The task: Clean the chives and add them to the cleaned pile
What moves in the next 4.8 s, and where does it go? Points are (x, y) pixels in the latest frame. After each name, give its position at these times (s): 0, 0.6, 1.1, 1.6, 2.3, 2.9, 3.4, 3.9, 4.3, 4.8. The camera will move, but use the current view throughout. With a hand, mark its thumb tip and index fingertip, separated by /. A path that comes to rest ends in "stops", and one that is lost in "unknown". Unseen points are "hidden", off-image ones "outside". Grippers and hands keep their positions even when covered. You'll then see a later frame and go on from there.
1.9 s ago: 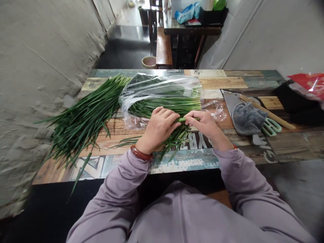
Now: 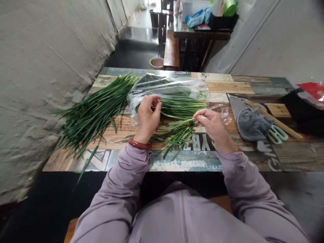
small bunch of green chives: (180, 122) (185, 117) (184, 116) (185, 118) (181, 116) (183, 121) (186, 119) (182, 114) (183, 117) (183, 120)
left hand: (160, 103)/(161, 101) (184, 120)/(184, 121) (184, 119)/(183, 124) (184, 121)/(182, 126) (179, 119)/(178, 123) (183, 123)/(180, 127) (183, 123)/(180, 125) (181, 117)/(180, 122) (183, 120)/(182, 123) (183, 124)/(182, 126)
right hand: (196, 117)/(194, 117) (193, 111)/(191, 113) (185, 116)/(188, 111) (188, 121)/(190, 112) (206, 111)/(204, 110) (187, 121)/(186, 121) (191, 114)/(191, 117) (190, 125)/(192, 123) (188, 118)/(189, 119) (187, 121)/(186, 120)

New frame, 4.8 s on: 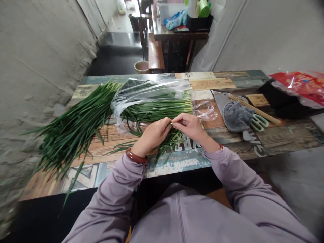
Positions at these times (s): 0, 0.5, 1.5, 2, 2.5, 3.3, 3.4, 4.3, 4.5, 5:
small bunch of green chives: (171, 123) (159, 113) (166, 119) (170, 121) (160, 117) (172, 124) stops
left hand: (171, 127)/(170, 128) (164, 115)/(163, 119) (168, 121)/(169, 118) (171, 124)/(168, 128) (167, 119)/(167, 121) (169, 125)/(169, 125) (169, 126)/(169, 126) (171, 125)/(171, 127) (171, 124)/(168, 129) (174, 127)/(174, 129)
right hand: (174, 123)/(174, 122) (194, 111)/(193, 112) (183, 122)/(182, 126) (202, 112)/(198, 119) (191, 118)/(189, 117) (186, 124)/(186, 123) (185, 125)/(184, 124) (194, 116)/(188, 116) (183, 128)/(180, 121) (181, 124)/(180, 122)

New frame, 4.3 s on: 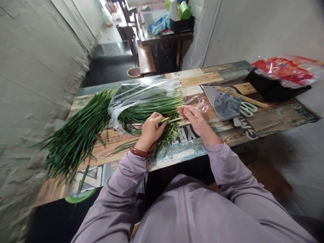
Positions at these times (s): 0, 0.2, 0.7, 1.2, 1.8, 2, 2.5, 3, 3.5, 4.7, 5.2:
small bunch of green chives: (166, 120) (164, 120) (166, 121) (163, 118) (167, 122) (170, 125) (162, 116) (158, 117) (157, 116) (165, 120) (160, 118)
left hand: (166, 122)/(166, 123) (165, 120)/(163, 126) (168, 122)/(169, 125) (165, 120)/(165, 123) (169, 124)/(168, 123) (170, 126)/(170, 125) (164, 118)/(164, 122) (162, 116)/(160, 122) (161, 116)/(163, 114) (166, 121)/(167, 119) (165, 118)/(165, 121)
right hand: (184, 110)/(180, 110) (176, 121)/(173, 116) (174, 118)/(174, 118) (179, 117)/(183, 123) (175, 119)/(175, 121) (174, 121)/(173, 123) (189, 106)/(188, 104) (184, 109)/(184, 110) (182, 112)/(184, 111) (177, 115)/(179, 119) (181, 109)/(183, 114)

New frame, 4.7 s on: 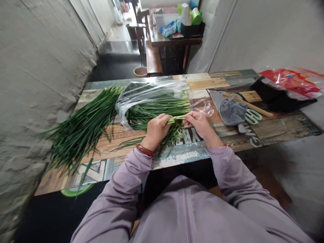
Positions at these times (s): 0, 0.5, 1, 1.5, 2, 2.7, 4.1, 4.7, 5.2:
small bunch of green chives: (171, 120) (167, 117) (171, 121) (170, 119) (160, 113) (169, 119) (171, 121) (171, 119) (174, 121)
left hand: (172, 121)/(173, 119) (171, 118)/(171, 121) (173, 122)/(173, 123) (169, 119)/(170, 121) (164, 112)/(164, 117) (172, 120)/(173, 121) (171, 122)/(171, 122) stops
right hand: (184, 116)/(185, 120) (189, 111)/(189, 116) (179, 121)/(179, 123) (188, 112)/(183, 119) (179, 126)/(180, 125) (184, 116)/(182, 121) (179, 117)/(177, 120) (179, 117)/(179, 115) (179, 115)/(177, 118)

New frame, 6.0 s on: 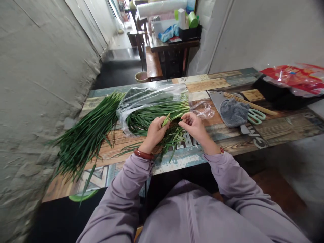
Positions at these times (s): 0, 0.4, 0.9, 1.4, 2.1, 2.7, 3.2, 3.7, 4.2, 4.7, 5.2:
small bunch of green chives: (167, 121) (170, 124) (176, 128) (165, 120) (163, 122) (161, 124) (163, 122) (163, 123) (155, 119) stops
left hand: (169, 121)/(168, 127) (171, 125)/(172, 127) (169, 131)/(175, 128) (166, 120)/(165, 126) (167, 121)/(166, 125) (166, 120)/(168, 118) (167, 120)/(169, 121) (166, 120)/(168, 122) (160, 116)/(164, 118) (161, 116)/(164, 118) (161, 116)/(164, 114)
right hand: (179, 122)/(181, 120) (182, 119)/(181, 119) (181, 119)/(178, 124) (187, 108)/(185, 107) (176, 109)/(174, 110) (176, 124)/(176, 127) (182, 112)/(180, 111) (180, 113)/(178, 113) (181, 110)/(179, 112) (186, 106)/(184, 107) (184, 111)/(182, 109)

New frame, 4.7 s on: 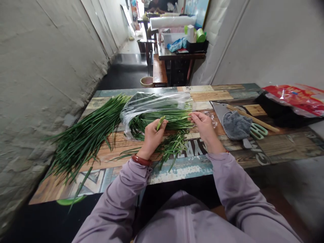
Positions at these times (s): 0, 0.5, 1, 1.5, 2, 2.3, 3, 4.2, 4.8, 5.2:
small bunch of green chives: (159, 124) (160, 126) (173, 132) stops
left hand: (166, 122)/(168, 124) (166, 122)/(169, 121) (176, 130)/(177, 130) (175, 129)/(170, 137) (174, 130)/(172, 135) (173, 129)/(172, 132) (173, 128)/(173, 131) (174, 128)/(175, 129) (173, 129)/(172, 131) (173, 130)/(172, 133)
right hand: (191, 115)/(189, 115) (189, 119)/(187, 117) (182, 125)/(180, 125) (180, 126)/(181, 128) (180, 126)/(180, 128) (179, 124)/(179, 128) (186, 119)/(184, 121) (180, 122)/(179, 124) (177, 128)/(177, 123) (179, 129)/(175, 124)

